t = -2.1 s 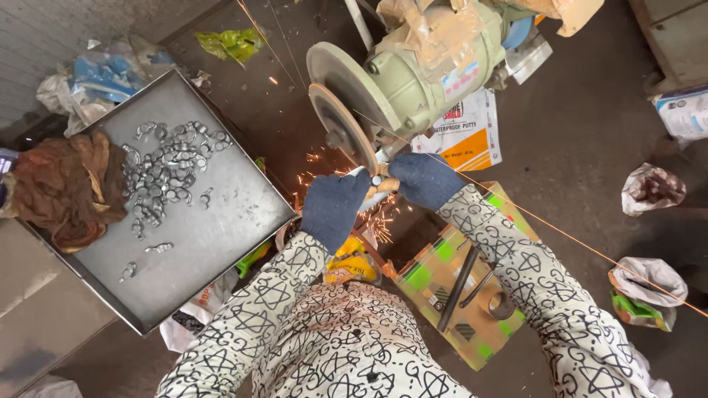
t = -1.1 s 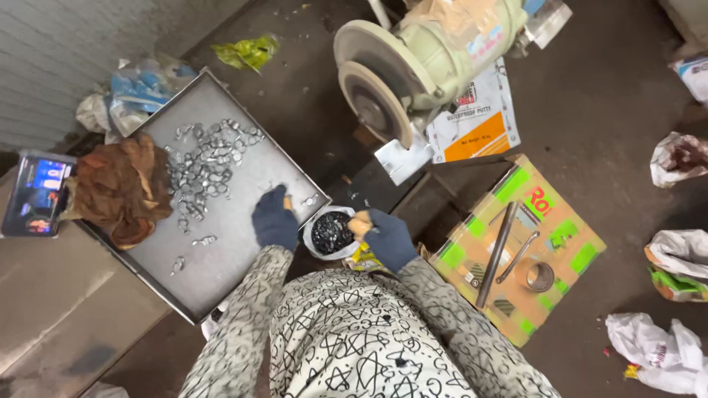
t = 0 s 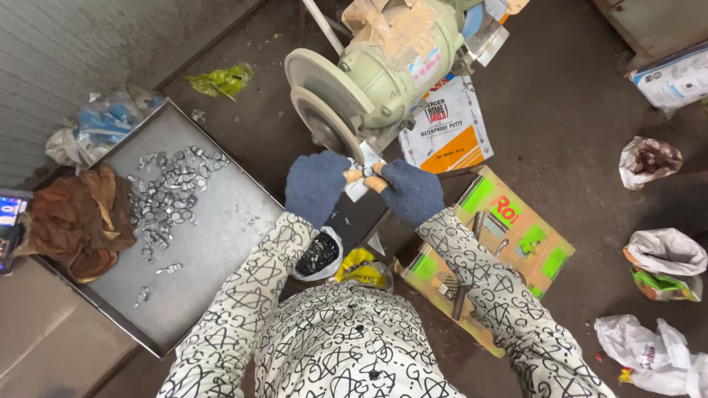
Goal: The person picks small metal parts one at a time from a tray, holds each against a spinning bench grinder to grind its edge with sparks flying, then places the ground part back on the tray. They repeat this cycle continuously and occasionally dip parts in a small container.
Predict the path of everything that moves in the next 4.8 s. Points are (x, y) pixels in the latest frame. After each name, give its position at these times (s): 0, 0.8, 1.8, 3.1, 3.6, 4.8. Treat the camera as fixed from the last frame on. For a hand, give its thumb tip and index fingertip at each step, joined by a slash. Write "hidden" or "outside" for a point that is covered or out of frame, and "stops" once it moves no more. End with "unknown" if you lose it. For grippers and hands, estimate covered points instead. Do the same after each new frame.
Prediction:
small metal part: hidden hidden (312, 235) (368, 173) (366, 235) hidden
left hand: (351, 174)/(344, 171) (352, 185)/(351, 178) (304, 234)/(309, 216) (351, 191)/(354, 173) (310, 194)/(297, 182) (345, 174)/(345, 166)
right hand: (368, 183)/(376, 172) (374, 176)/(375, 162) (325, 252)/(317, 226) (377, 175)/(372, 165) (386, 221)/(363, 221) (364, 182)/(376, 172)

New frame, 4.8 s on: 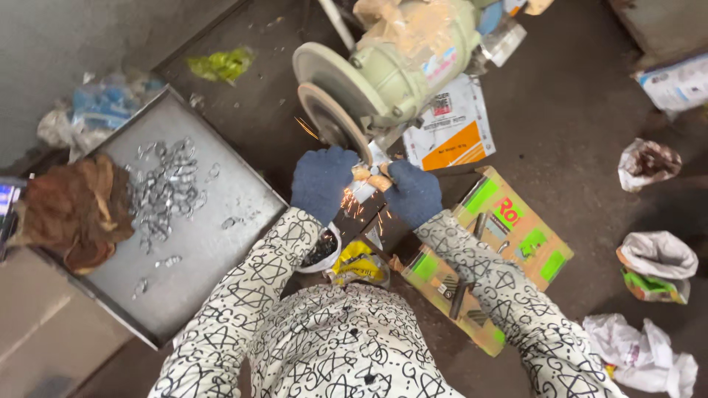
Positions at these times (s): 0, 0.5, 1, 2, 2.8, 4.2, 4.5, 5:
small metal part: (231, 222) (231, 222) (273, 208) (370, 174) (372, 171) hidden hidden hidden
small metal part: (215, 170) (215, 170) (215, 170) (215, 170) (215, 170) (367, 194) (373, 170) (372, 171)
left hand: (350, 172)/(350, 164) (360, 182)/(361, 172) (242, 223)/(246, 201) (359, 184)/(356, 173) (351, 178)/(352, 168) (354, 201)/(354, 171) (357, 176)/(352, 170) (366, 183)/(362, 165)
right hand: (370, 182)/(382, 172) (381, 174)/(383, 161) (335, 251)/(328, 251) (370, 186)/(380, 174) (372, 181)/(379, 171) (362, 207)/(367, 186) (373, 182)/(383, 171) (385, 175)/(377, 162)

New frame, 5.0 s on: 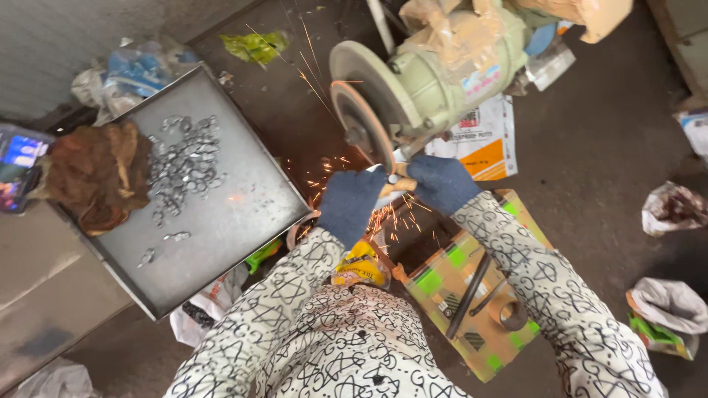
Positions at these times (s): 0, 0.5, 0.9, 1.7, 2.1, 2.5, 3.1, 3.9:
small metal part: hidden hidden hidden (393, 178) (393, 180) (385, 231) hidden hidden
small metal part: hidden hidden hidden hidden hidden hidden (234, 184) (392, 179)
left hand: (384, 190)/(383, 171) (258, 121)/(233, 101) (242, 173)/(249, 155) (377, 182)/(374, 174) (373, 194)/(378, 176) (372, 230)/(371, 212) (251, 205)/(262, 190) (378, 185)/(373, 175)
right hand: (405, 184)/(399, 169) (370, 256)/(354, 259) (339, 255)/(332, 248) (388, 190)/(400, 180) (397, 189)/(402, 176) (387, 243)/(388, 226) (331, 264)/(328, 257) (393, 192)/(404, 180)

